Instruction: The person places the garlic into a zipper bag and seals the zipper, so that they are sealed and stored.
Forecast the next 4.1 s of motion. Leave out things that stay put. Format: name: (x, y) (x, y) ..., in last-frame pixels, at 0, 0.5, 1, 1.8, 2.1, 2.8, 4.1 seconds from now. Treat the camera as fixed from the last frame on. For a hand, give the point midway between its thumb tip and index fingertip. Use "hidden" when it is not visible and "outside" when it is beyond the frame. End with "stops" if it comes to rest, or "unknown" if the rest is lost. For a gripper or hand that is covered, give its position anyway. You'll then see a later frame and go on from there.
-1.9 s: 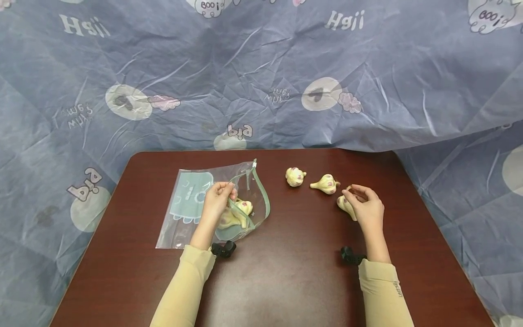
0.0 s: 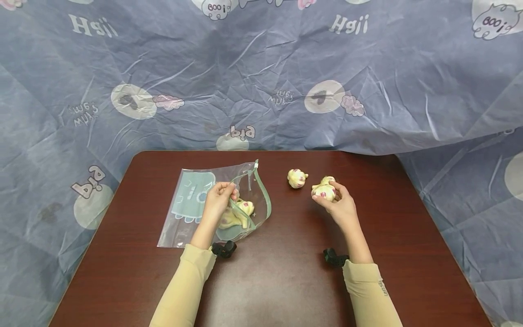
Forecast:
garlic bulb with purple marks: (324, 193) (294, 193) (265, 196) (257, 201) (253, 202) (247, 203) (248, 204)
right hand: (329, 189) (296, 190) (267, 194) (257, 200) (255, 200) (250, 201) (298, 184)

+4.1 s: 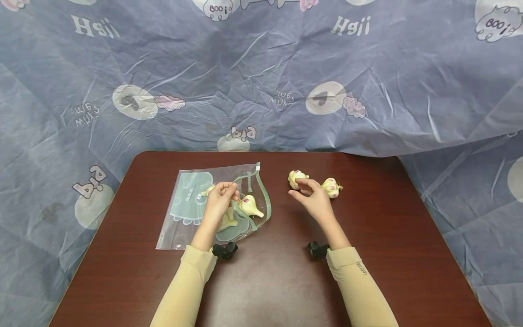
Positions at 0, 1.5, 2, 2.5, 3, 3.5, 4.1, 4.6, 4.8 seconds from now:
garlic bulb with purple marks: (331, 188) (330, 187) (329, 189) (330, 187) (316, 184) (286, 190) (263, 203) (256, 207) (253, 206)
right hand: (299, 186) (334, 184) (334, 186) (336, 185) (322, 181) (290, 188) (267, 202) (259, 206) (256, 205)

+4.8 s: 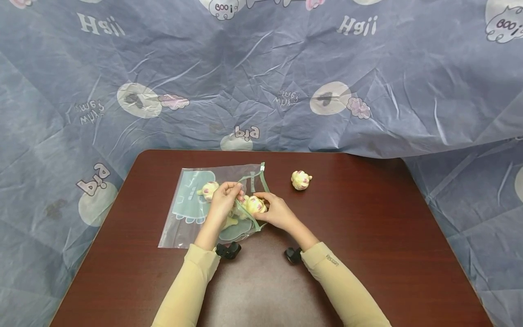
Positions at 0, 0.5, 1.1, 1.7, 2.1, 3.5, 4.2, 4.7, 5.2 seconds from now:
garlic bulb with purple marks: (300, 181) (300, 181) (300, 181) (300, 181) (300, 181) (300, 180) (293, 179) (275, 196) (262, 209)
right hand: (259, 205) (253, 204) (256, 204) (277, 187) (303, 175) (305, 178) (301, 178) (282, 196) (268, 206)

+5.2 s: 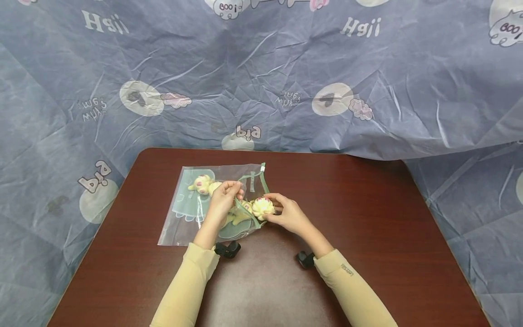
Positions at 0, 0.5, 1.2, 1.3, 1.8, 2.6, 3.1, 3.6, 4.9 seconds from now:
garlic bulb with purple marks: (263, 209) (253, 204) (252, 206) (252, 206) (252, 206) (252, 206) (252, 205) (253, 204) (246, 224)
left hand: (247, 185) (249, 185) (249, 186) (249, 185) (248, 184) (248, 183) (248, 183) (253, 183) (267, 188)
right hand: (269, 206) (258, 203) (263, 201) (267, 199) (281, 193) (277, 199) (277, 200) (277, 194) (275, 192)

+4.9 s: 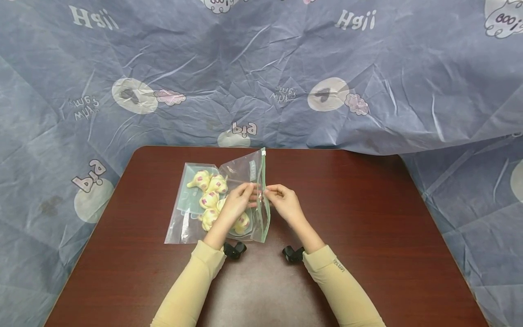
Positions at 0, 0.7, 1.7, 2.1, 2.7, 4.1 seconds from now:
clear zipper bag with green seal: (221, 200) (221, 201) (224, 202) (225, 206) (228, 208) (229, 208)
garlic bulb with purple marks: (241, 222) (242, 223) (242, 223) (241, 230) stops
left hand: (262, 185) (268, 193) (261, 174) (272, 169) (287, 172) (289, 175)
right hand: (271, 189) (269, 177) (275, 186) (279, 196) (281, 204) (288, 181)

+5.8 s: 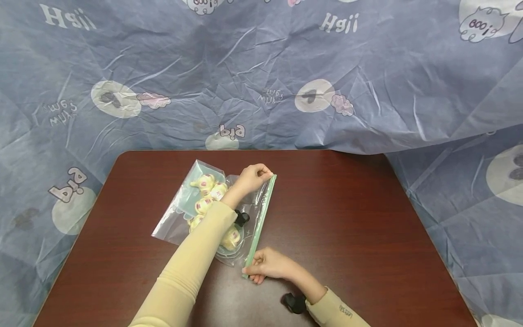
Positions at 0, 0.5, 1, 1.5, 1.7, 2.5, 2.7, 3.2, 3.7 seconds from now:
clear zipper bag with green seal: (219, 214) (221, 214) (224, 208) (230, 205) (233, 205) (244, 202) (248, 201) (253, 200) (253, 200)
garlic bulb with purple marks: (203, 205) (205, 205) (210, 204) (215, 203) (217, 203) (229, 200) (233, 200) (238, 198) (238, 198)
garlic bulb with purple marks: hidden hidden (230, 213) (235, 211) (237, 210) (249, 206) (253, 206) (258, 204) (258, 205)
garlic bulb with purple marks: (231, 238) (233, 237) (242, 228) (249, 222) (252, 221) (265, 217) (270, 216) (274, 214) (275, 215)
left hand: (277, 175) (277, 170) (243, 172) (202, 187) (190, 195) (199, 200) (205, 199) (210, 197) (208, 196)
right hand: (252, 273) (263, 240) (274, 225) (283, 214) (286, 212) (299, 207) (304, 206) (309, 206) (311, 206)

